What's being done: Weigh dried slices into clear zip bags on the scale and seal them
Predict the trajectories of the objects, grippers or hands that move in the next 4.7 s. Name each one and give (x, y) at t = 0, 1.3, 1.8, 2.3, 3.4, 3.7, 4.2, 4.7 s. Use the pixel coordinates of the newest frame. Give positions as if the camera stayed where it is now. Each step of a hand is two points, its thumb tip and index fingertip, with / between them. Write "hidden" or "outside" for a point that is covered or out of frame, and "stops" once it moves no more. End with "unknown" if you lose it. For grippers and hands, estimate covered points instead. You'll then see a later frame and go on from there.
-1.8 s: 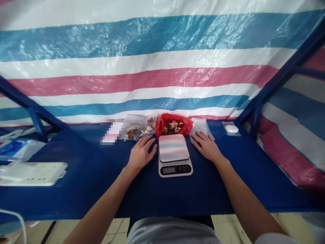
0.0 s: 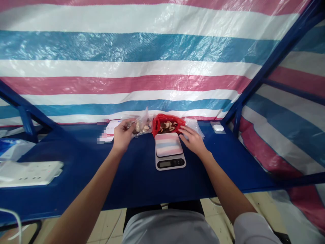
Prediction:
clear zip bag for dried slices: (140, 125) (157, 136) (156, 135) (159, 133) (158, 133) (159, 133) (160, 128) (163, 125)
left hand: (137, 124)/(135, 120) (156, 132)/(155, 129) (162, 123)/(161, 129) (163, 126)/(162, 131) (161, 124)/(160, 128) (157, 129)/(155, 129) (160, 134)/(161, 125) (158, 130)/(158, 128)
right hand: (181, 135)/(178, 130) (166, 130)/(165, 127) (163, 130)/(160, 129) (163, 129)/(162, 132) (166, 127)/(167, 131) (168, 127)/(168, 130) (167, 125)/(165, 125) (170, 120)/(169, 121)

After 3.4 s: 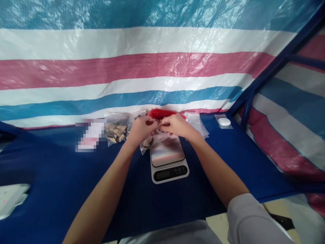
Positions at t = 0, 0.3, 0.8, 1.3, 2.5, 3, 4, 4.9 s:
clear zip bag for dried slices: (152, 138) (153, 138) (154, 133) (158, 128) (163, 123) (158, 112) (160, 106) (157, 108)
left hand: (156, 124)/(154, 129) (151, 131)/(148, 131) (155, 138)/(155, 124) (152, 133)/(151, 129) (156, 131)/(153, 125) (149, 114)/(145, 109) (155, 100)/(151, 97) (154, 95)/(151, 98)
right hand: (162, 128)/(163, 132) (164, 128)/(165, 131) (163, 126)/(161, 125) (167, 119)/(165, 120) (173, 114)/(170, 116) (174, 106)/(172, 105) (170, 109)/(168, 109) (167, 114)/(166, 116)

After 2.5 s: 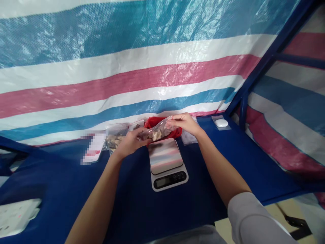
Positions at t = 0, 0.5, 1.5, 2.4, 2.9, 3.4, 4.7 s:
clear zip bag for dried slices: (159, 131) (154, 121) (156, 115) (153, 117) (154, 114) (152, 118) (149, 116)
left hand: (153, 139)/(150, 134) (145, 124)/(142, 120) (150, 110)/(147, 107) (148, 106)/(146, 109) (149, 103)/(147, 106) (145, 108)/(143, 110) (142, 106)/(141, 110)
right hand: (168, 123)/(166, 124) (168, 113)/(168, 113) (166, 117)/(164, 117) (164, 121)/(163, 124) (166, 119)/(165, 121) (163, 122)/(162, 124) (165, 116)/(163, 117)

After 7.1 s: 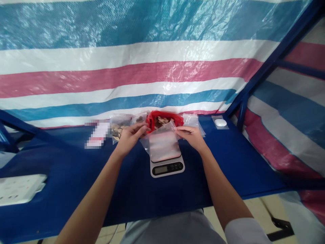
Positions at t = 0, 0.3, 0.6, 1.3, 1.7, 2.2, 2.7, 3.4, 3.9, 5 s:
clear zip bag for dried slices: (160, 139) (167, 139) (181, 130) (193, 124) (192, 124) (192, 123) (191, 124) stops
left hand: (149, 128)/(149, 126) (175, 130)/(171, 133) (181, 124)/(180, 127) (194, 132)/(194, 130) (194, 139)/(193, 138) (195, 136)/(194, 137) (197, 142)/(194, 134) (159, 140)/(160, 136) (145, 153)/(143, 142) (145, 152)/(143, 141)
right hand: (176, 132)/(174, 130) (179, 131)/(177, 129) (191, 125)/(189, 122) (195, 114)/(194, 113) (193, 115)/(190, 115) (194, 118)/(189, 117) (189, 124)/(184, 121) (188, 139)/(185, 134) (185, 146)/(183, 139) (185, 146)/(182, 139)

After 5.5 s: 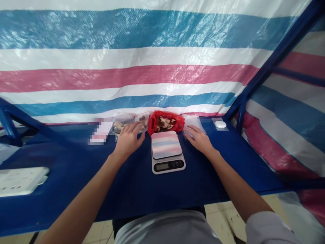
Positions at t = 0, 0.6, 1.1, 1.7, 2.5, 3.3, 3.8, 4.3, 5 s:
clear zip bag for dried slices: (142, 122) (141, 121) (139, 122) (154, 132) (159, 141) (158, 134) (152, 134) stops
left hand: (144, 133)/(145, 125) (142, 129)/(146, 125) (140, 125)/(141, 122) (149, 133)/(149, 129) (148, 135)/(146, 131) (159, 128)/(159, 131) (157, 124)/(156, 127) (161, 123)/(158, 126) (160, 124)/(158, 128)
right hand: (187, 135)/(184, 130) (184, 136)/(182, 131) (185, 135)/(183, 131) (174, 129)/(171, 121) (165, 131)/(166, 129) (162, 130)/(159, 124) (155, 126)/(154, 122) (157, 126)/(159, 127) (156, 128)/(156, 128)

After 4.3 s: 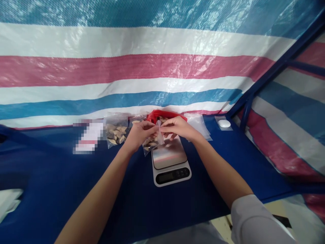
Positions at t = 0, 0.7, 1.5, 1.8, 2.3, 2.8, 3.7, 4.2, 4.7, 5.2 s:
clear zip bag for dried slices: (154, 139) (152, 140) (152, 138) (154, 138) (151, 141) (152, 137) (153, 126) (156, 116) (164, 111) (162, 113)
left hand: (163, 127)/(158, 130) (162, 129)/(159, 133) (156, 129)/(153, 134) (158, 126)/(154, 133) (147, 132)/(142, 134) (155, 133)/(154, 123) (152, 132)/(147, 129) (150, 121)/(145, 122) (158, 112)/(157, 111) (159, 110)/(157, 104)
right hand: (158, 131)/(160, 131) (157, 132)/(157, 133) (160, 129)/(161, 130) (160, 132)/(160, 135) (165, 133)/(164, 134) (163, 130)/(160, 129) (164, 120)/(161, 117) (168, 112)/(167, 114) (176, 107)/(173, 106) (173, 112)/(171, 114)

